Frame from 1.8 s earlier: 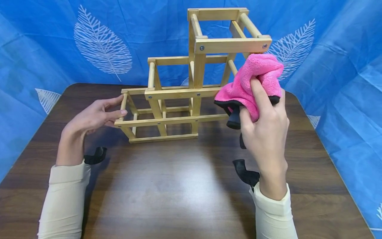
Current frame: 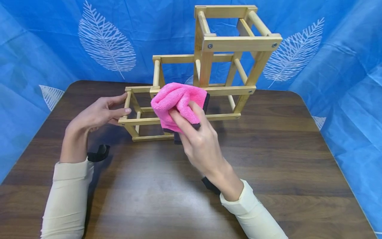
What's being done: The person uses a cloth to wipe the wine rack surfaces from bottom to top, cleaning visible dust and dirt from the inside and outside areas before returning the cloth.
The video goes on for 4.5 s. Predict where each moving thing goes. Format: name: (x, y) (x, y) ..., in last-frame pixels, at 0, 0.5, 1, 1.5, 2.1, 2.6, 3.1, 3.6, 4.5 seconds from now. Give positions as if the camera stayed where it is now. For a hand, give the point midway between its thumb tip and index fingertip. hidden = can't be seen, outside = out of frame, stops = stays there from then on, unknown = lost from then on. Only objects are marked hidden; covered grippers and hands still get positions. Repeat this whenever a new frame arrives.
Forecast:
pink cloth with black trim: (179, 106) (190, 104) (203, 104) (215, 104) (253, 100) (251, 103) (231, 107) (200, 109) (177, 111)
right hand: (175, 119) (185, 114) (199, 112) (212, 109) (250, 105) (249, 109) (227, 113) (195, 116) (173, 121)

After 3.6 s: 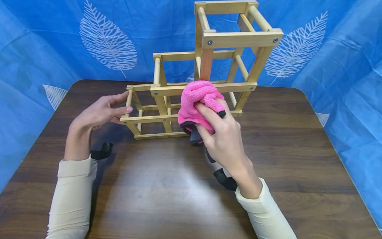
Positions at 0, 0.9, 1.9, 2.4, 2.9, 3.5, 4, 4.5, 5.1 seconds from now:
pink cloth with black trim: (201, 107) (178, 109) (162, 123) (174, 123) (186, 125) (205, 124) (219, 122) (238, 122) (252, 116)
right hand: (196, 113) (174, 119) (164, 132) (176, 133) (190, 133) (206, 131) (221, 130) (238, 130) (254, 121)

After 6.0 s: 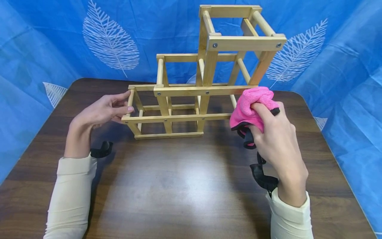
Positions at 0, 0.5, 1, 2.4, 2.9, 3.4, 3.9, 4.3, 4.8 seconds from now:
pink cloth with black trim: (253, 110) (234, 112) (212, 110) (176, 129) (168, 129) (161, 129) (142, 129) (123, 130) (140, 132)
right hand: (252, 116) (233, 117) (209, 115) (173, 139) (165, 139) (158, 138) (140, 140) (125, 141) (148, 141)

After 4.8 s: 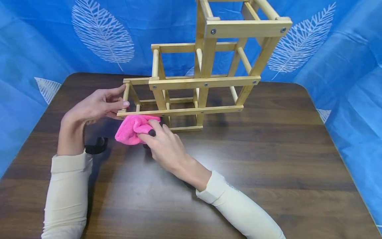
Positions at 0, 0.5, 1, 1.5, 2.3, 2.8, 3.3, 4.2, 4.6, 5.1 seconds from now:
pink cloth with black trim: (136, 129) (155, 126) (183, 126) (209, 124) (233, 121) (257, 118) (275, 85) (262, 101) (253, 110) (268, 107)
right hand: (145, 138) (163, 135) (189, 133) (211, 129) (234, 126) (256, 120) (270, 90) (260, 105) (253, 114) (268, 109)

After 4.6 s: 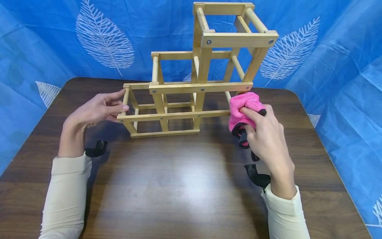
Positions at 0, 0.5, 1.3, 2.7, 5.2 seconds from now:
pink cloth with black trim: (246, 113) (260, 110) (273, 101) (281, 98) (277, 97)
wooden wine rack: (200, 78) (200, 78) (201, 79) (191, 86) (203, 88)
left hand: (128, 98) (127, 95) (159, 78) (172, 83) (177, 89)
right hand: (246, 117) (260, 112) (271, 103) (277, 98) (263, 107)

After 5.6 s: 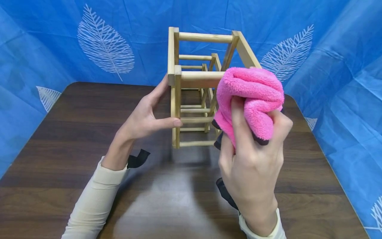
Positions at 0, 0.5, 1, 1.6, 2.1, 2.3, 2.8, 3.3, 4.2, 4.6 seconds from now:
pink cloth with black trim: (249, 104) (218, 102) (202, 101) (239, 99) (249, 96) (245, 96) (201, 101) (195, 119) (217, 125) (214, 127)
left hand: (178, 93) (183, 105) (180, 104) (180, 107) stops
right hand: (236, 116) (199, 120) (189, 123) (231, 110) (237, 105) (229, 104) (189, 117) (190, 139) (216, 136) (210, 138)

